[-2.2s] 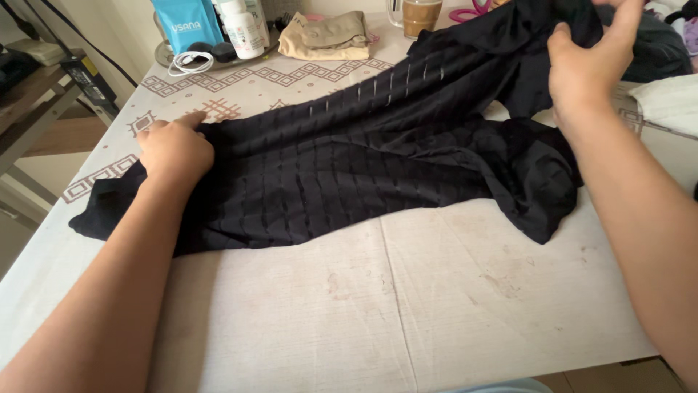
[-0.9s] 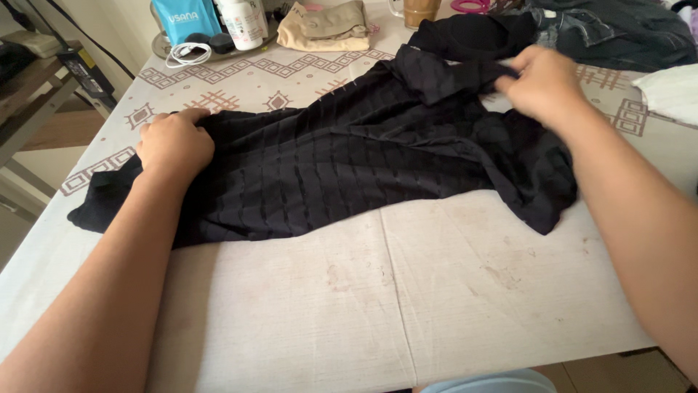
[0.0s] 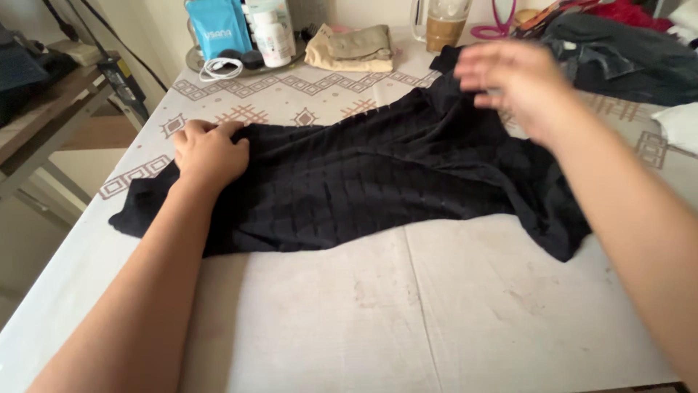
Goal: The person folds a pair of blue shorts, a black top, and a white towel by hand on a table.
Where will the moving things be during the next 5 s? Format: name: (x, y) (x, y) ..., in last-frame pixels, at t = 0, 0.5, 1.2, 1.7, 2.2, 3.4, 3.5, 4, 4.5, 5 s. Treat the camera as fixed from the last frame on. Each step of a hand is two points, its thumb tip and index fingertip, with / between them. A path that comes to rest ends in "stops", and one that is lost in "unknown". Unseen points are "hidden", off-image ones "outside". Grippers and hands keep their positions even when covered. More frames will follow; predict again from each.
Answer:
left hand: (244, 143)/(240, 126) (244, 145)/(240, 118) (298, 140)/(311, 124) (330, 164)/(338, 150) (328, 161)/(326, 150) (327, 162)/(325, 150) (327, 162)/(325, 150) (323, 163)/(325, 150) (322, 161)/(328, 149) (311, 158)/(318, 133)
right hand: (482, 70)/(466, 57) (451, 191)/(424, 146) (479, 171)/(452, 128) (556, 140)/(540, 122) (607, 134)/(586, 121) outside/(652, 17) outside/(677, 2) (569, 111)/(592, 72) (501, 241)/(504, 169) (545, 154)/(544, 137)

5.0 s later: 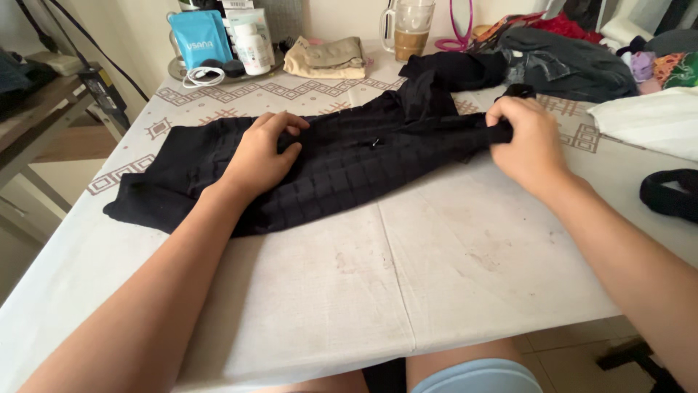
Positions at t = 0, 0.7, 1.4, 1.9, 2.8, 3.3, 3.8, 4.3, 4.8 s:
black striped top: (347, 157) (352, 163) (351, 177) (351, 165) (344, 192) (356, 180) (366, 177) stops
left hand: (296, 147)/(302, 125) (294, 149)/(287, 130) (177, 166)/(124, 171) (158, 203)/(102, 210) (251, 148)/(245, 131) (281, 134)/(271, 117) (288, 125)/(278, 110) (286, 127)/(277, 113) (281, 127)/(269, 101)
right hand: (498, 140)/(495, 124) (562, 185)/(523, 166) (402, 261)/(370, 206) (351, 238)/(332, 231) (392, 110)/(392, 90) (431, 97)/(433, 77) (492, 71)/(491, 51) (439, 69)/(439, 63) (423, 116)/(415, 101)

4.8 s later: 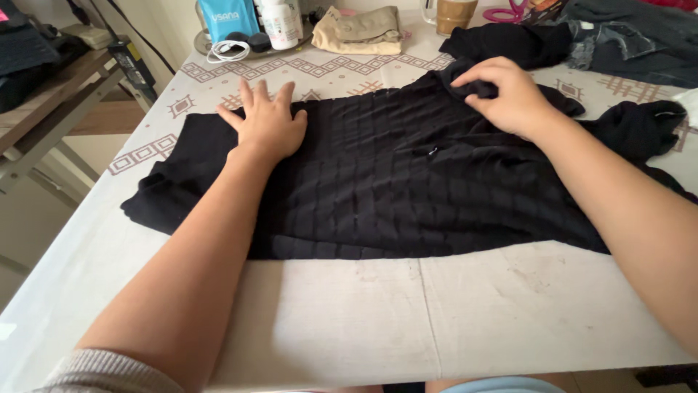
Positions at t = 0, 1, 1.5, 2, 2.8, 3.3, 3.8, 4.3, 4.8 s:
left hand: (303, 115)/(290, 84) (273, 120)/(284, 103) (286, 116)/(300, 95) (344, 110)/(367, 95) (529, 219)/(545, 198) (492, 183)/(496, 164) (467, 179)/(468, 137) (462, 157)/(463, 115) (455, 144)/(466, 121)
right hand: (465, 104)/(457, 87) (475, 100)/(470, 66) (545, 20)/outside (621, 138)/(617, 107) unknown

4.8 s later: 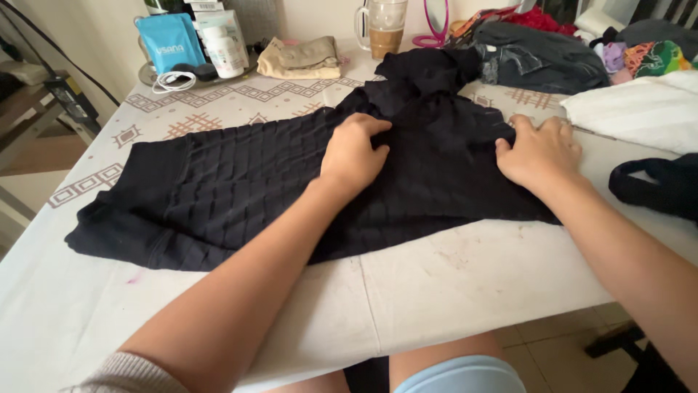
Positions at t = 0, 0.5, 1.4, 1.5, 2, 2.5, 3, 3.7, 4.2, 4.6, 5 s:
black striped top: (333, 183) (336, 182) (341, 182) (336, 181) (339, 179) (341, 178) (337, 181) (348, 193) (348, 192) (344, 194) (342, 194)
left hand: (382, 149)/(389, 129) (392, 160)/(392, 115) (380, 161)/(378, 137) (379, 160)/(376, 136) (381, 160)/(375, 135) (382, 159)/(375, 135) (426, 117)/(398, 118) (443, 99)/(416, 98) (446, 63)/(436, 86) (465, 53)/(469, 70) (456, 40)/(461, 42)
right hand: (499, 144)/(516, 118) (530, 135)/(532, 112) (424, 162)/(409, 136) (423, 162)/(411, 136) (446, 149)/(437, 129) (457, 142)/(451, 108) (485, 102)/(497, 78) (482, 110)/(493, 87) (487, 102)/(494, 97) (479, 113)/(489, 98) (482, 118)/(491, 112)

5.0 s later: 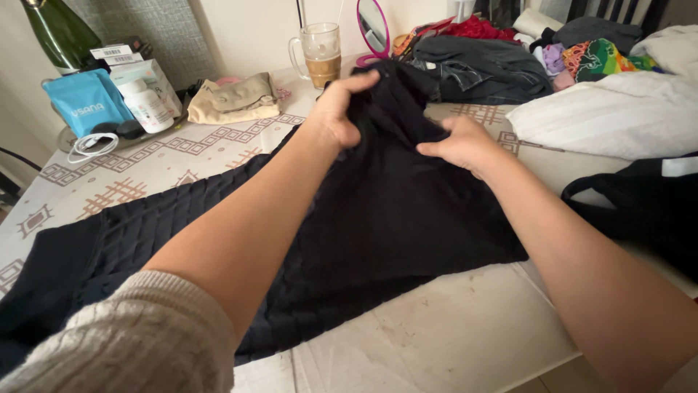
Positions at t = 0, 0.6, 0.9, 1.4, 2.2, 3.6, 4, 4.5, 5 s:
black striped top: (286, 251) (289, 250) (293, 246) (284, 244) (275, 252) (258, 263) (258, 264) (257, 253) (256, 253)
left hand: (377, 77)/(384, 78) (318, 46)/(335, 51) (312, 35)/(340, 46) (297, 36)/(320, 32) (225, 125)/(243, 108) (66, 324)/(114, 290) (143, 327)/(156, 295) (130, 315)/(124, 294) (108, 306)/(102, 287)
right hand: (421, 150)/(430, 141) (430, 152)/(433, 132) (432, 154)/(435, 134) (428, 150)/(433, 128) (445, 161)/(443, 150) (492, 223)/(464, 198) (515, 221)/(510, 210) (500, 186)/(485, 188) (321, 193)/(324, 186)

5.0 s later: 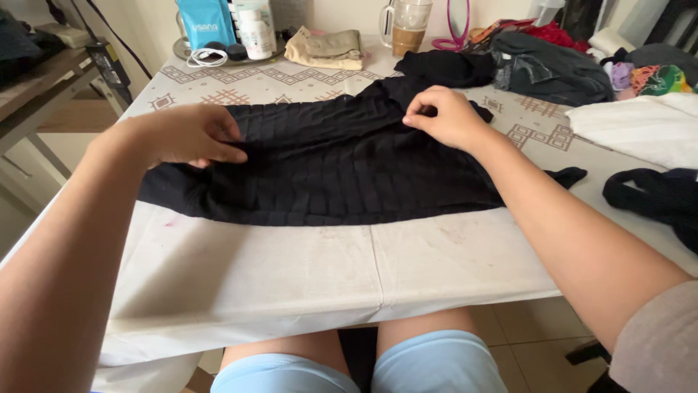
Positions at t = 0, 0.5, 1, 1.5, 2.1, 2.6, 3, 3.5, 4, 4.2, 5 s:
black striped top: (349, 156) (348, 158) (344, 160) (344, 161) (343, 162) (343, 161) (342, 153) (346, 158) (345, 163) (350, 167) (343, 180)
left hand: (246, 158)/(236, 148) (165, 163)/(139, 164) (149, 175)/(155, 145) (113, 234)/(134, 221) (237, 230)/(243, 204) (248, 181)/(244, 172) (302, 167)/(295, 140) (262, 144)/(257, 128) (245, 111)/(245, 102) (244, 109)/(245, 95) (195, 142)/(202, 121)
right hand: (407, 124)/(411, 120) (386, 155)/(367, 142) (371, 168)/(351, 148) (373, 166)/(353, 147) (388, 218)/(386, 199) (386, 178)/(377, 172) (384, 147)/(375, 129) (417, 126)/(418, 108) (436, 70)/(442, 60) (489, 32)/(497, 30) (540, 73)/(541, 66)

